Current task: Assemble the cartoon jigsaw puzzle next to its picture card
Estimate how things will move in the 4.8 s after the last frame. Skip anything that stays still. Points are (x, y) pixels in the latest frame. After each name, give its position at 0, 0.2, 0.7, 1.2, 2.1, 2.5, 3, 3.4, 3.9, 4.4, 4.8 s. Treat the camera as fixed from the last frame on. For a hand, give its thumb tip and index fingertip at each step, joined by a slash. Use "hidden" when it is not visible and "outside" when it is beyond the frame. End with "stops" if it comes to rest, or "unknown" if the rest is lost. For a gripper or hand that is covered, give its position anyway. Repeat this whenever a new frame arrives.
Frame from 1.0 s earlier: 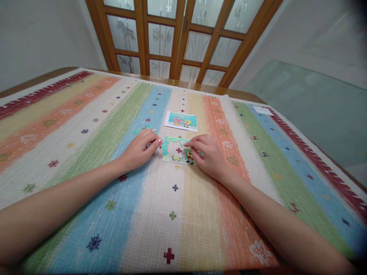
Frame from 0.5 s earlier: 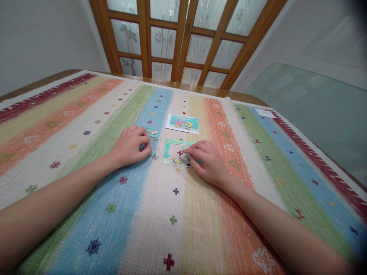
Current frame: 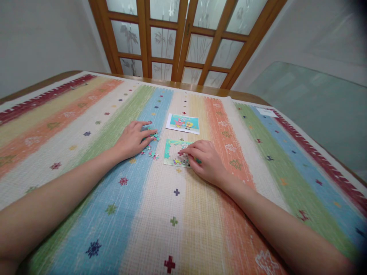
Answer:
small turquoise and white jigsaw piece: hidden (154, 137) (150, 131) (167, 146) (179, 156) (191, 144) (189, 142) (188, 143) (188, 144) (186, 148) (188, 147)
left hand: (153, 138)/(156, 132) (153, 139)/(154, 135) (151, 130)/(147, 136) (169, 145)/(160, 155) (180, 166)/(176, 171) (173, 167)/(178, 162) (176, 172)/(181, 163) stops
right hand: (189, 155)/(181, 155) (188, 154)/(181, 154) (190, 155)/(182, 155) (180, 158)/(177, 156) (178, 155)/(183, 164) (190, 143)/(194, 151) (190, 141)/(192, 148) (189, 142)/(191, 147) (190, 142)/(191, 146) (195, 152)/(187, 149) (198, 149)/(189, 148)

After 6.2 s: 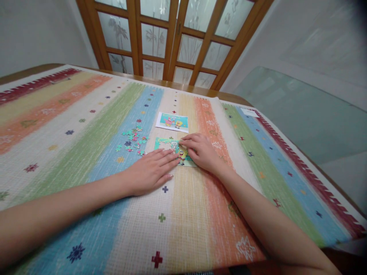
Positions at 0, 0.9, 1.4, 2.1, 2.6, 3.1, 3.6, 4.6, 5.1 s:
small turquoise jigsaw piece: hidden hidden hidden hidden hidden hidden hidden (127, 135) (138, 141)
left hand: (173, 177)/(180, 162) (178, 179)/(181, 161) (177, 166)/(176, 151) (130, 135)/(137, 134) (122, 132)/(126, 129) (126, 135)/(127, 132) (129, 137)/(132, 131) (126, 134)/(122, 135) (139, 144)/(138, 143)
right hand: (188, 147)/(178, 145) (185, 151)/(176, 150) (184, 151)/(176, 150) (185, 149)/(177, 147) (189, 144)/(182, 141) (193, 141)/(186, 140) (192, 142)/(186, 140) (192, 142)/(186, 140) (191, 140)/(186, 136)

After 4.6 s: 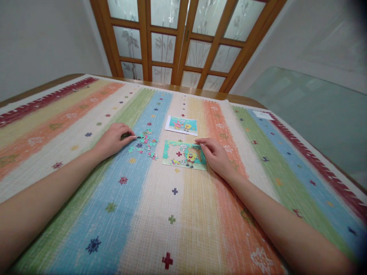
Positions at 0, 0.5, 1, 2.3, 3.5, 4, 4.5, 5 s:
small turquoise jigsaw piece: (138, 137) (149, 143) (172, 171) (200, 154) stops
left hand: (138, 136)/(134, 137) (150, 146)/(149, 146) (161, 180)/(170, 178) (166, 179)/(175, 170) (166, 179)/(175, 170) (166, 179)/(175, 171) (165, 176)/(171, 169) (135, 157)/(123, 150)
right hand: (202, 145)/(195, 143) (201, 142)/(196, 138) (167, 171)/(166, 184) (197, 154)/(207, 161) (203, 153)/(201, 156) (201, 151)/(200, 154) (200, 151)/(200, 154) (201, 146)/(201, 148)

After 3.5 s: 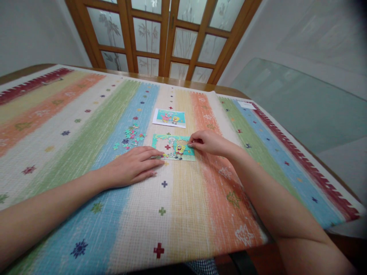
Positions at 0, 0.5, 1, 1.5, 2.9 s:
small turquoise jigsaw piece: (116, 146) (116, 146) (116, 146) (116, 146) (156, 150)
left hand: (155, 173)/(164, 164) (156, 173)/(164, 164) (154, 170)/(160, 163) (122, 154)/(108, 147) (154, 150)/(147, 160)
right hand: (191, 145)/(189, 148) (190, 143)/(189, 146) (189, 143)/(189, 145) (190, 138)/(189, 140) (154, 151)/(156, 156)

